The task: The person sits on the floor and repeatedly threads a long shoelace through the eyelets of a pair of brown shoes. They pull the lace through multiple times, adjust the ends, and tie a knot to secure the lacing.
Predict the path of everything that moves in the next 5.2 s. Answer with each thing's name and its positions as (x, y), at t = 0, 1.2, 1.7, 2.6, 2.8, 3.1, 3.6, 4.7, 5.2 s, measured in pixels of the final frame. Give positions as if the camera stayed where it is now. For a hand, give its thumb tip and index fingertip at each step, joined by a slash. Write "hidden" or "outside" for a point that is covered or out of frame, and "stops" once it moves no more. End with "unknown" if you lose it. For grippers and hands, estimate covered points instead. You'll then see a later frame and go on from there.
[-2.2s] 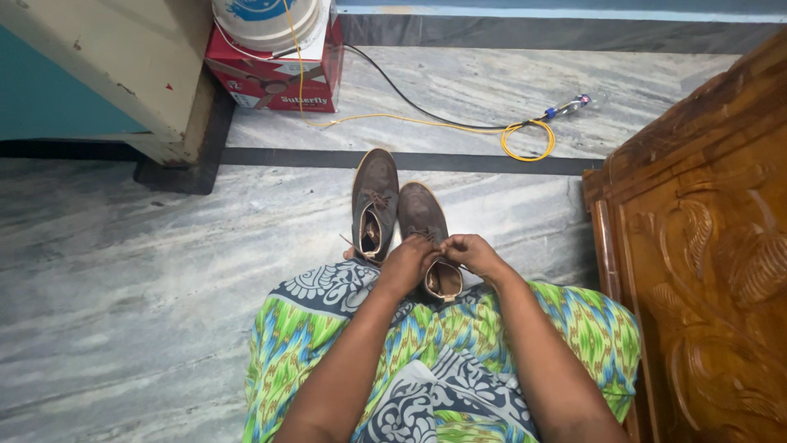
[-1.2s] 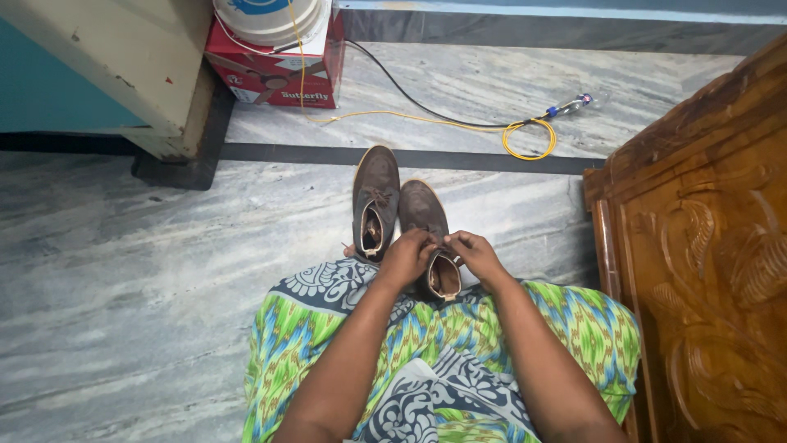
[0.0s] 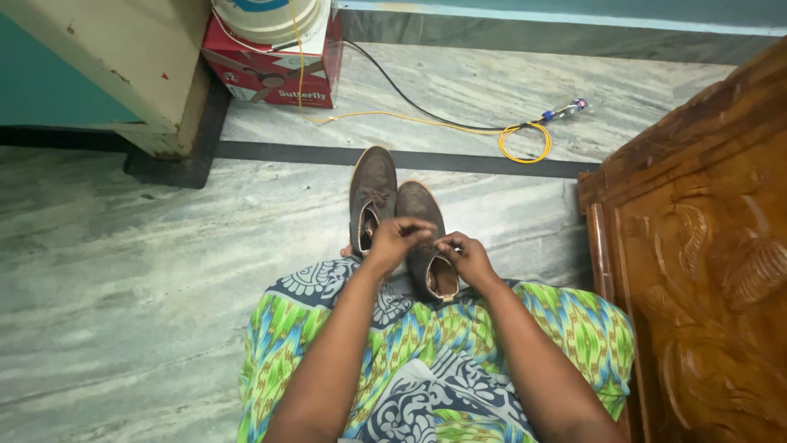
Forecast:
left hand: (429, 234)/(434, 227) (430, 247)/(430, 241) (431, 248)/(430, 245) (430, 244)/(426, 242) (432, 246)/(428, 244) (431, 247)/(428, 244) (431, 248)/(428, 246) (440, 261)/(433, 234) (425, 247)/(435, 234)

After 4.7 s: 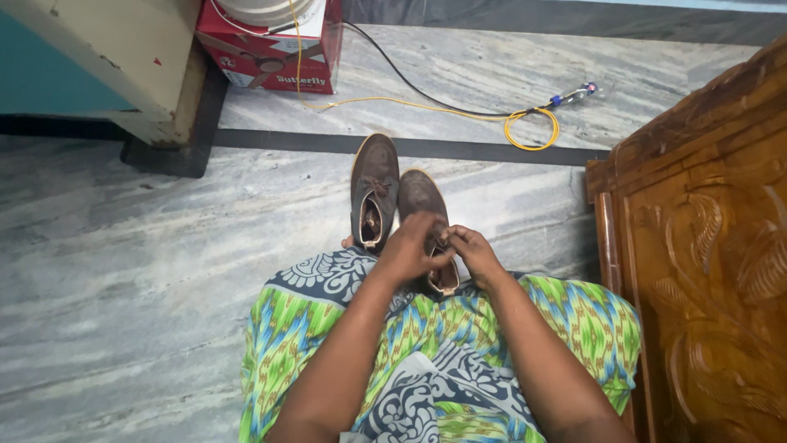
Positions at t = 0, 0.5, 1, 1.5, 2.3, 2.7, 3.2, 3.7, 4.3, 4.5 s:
brown lace-up shoe: (428, 225) (427, 228) (428, 228) (428, 228) (430, 228) (429, 227) (431, 216) (479, 191) stops
brown lace-up shoe: (374, 192) (374, 192) (374, 192) (374, 192) (374, 192) (374, 192) (380, 173) (379, 169) (375, 175) (375, 175)
left hand: (445, 253)/(439, 226) (430, 239)/(440, 225) (429, 239)/(431, 228) (421, 231)/(426, 227) (416, 235)/(425, 228) (416, 226)/(418, 220) (416, 217)/(399, 195) (398, 216)/(401, 190) (379, 259)/(379, 253) (359, 226)/(357, 222)
right hand: (448, 236)/(442, 238) (450, 237)/(446, 237) (447, 244)/(446, 243) (448, 241)/(450, 242) (450, 241)/(446, 243) (444, 241)/(441, 243) (449, 251)/(456, 246) (499, 202)/(509, 203) (500, 272)/(506, 253) (507, 271)/(516, 239)

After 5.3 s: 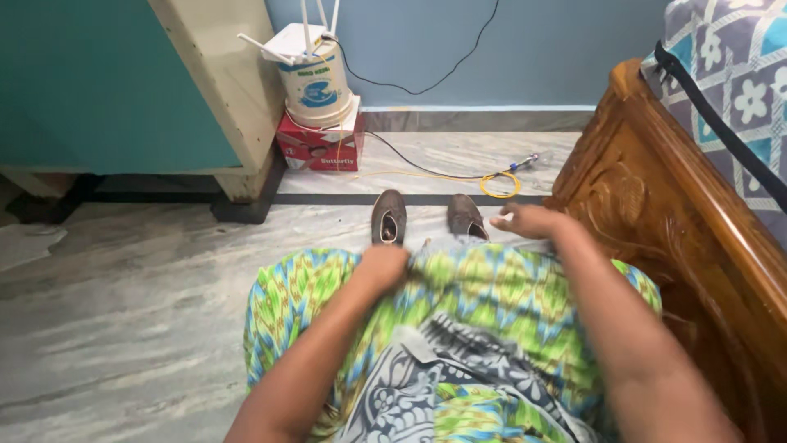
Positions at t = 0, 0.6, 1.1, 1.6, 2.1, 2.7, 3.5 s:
brown lace-up shoe: (389, 219) (389, 219) (389, 219) (389, 219) (393, 223) (407, 226) (407, 236)
left hand: (419, 280)/(402, 265) (414, 127)/(403, 129) (432, 251)/(417, 242) (430, 270)/(428, 266) (399, 201)/(391, 196) (412, 237)/(414, 221) (416, 219)/(409, 218)
right hand: (493, 222)/(505, 213) (501, 138)/(507, 141) (468, 249)/(478, 249) (455, 289)/(463, 283) (403, 192)/(408, 191) (443, 152)/(444, 155) (422, 215)/(422, 215)

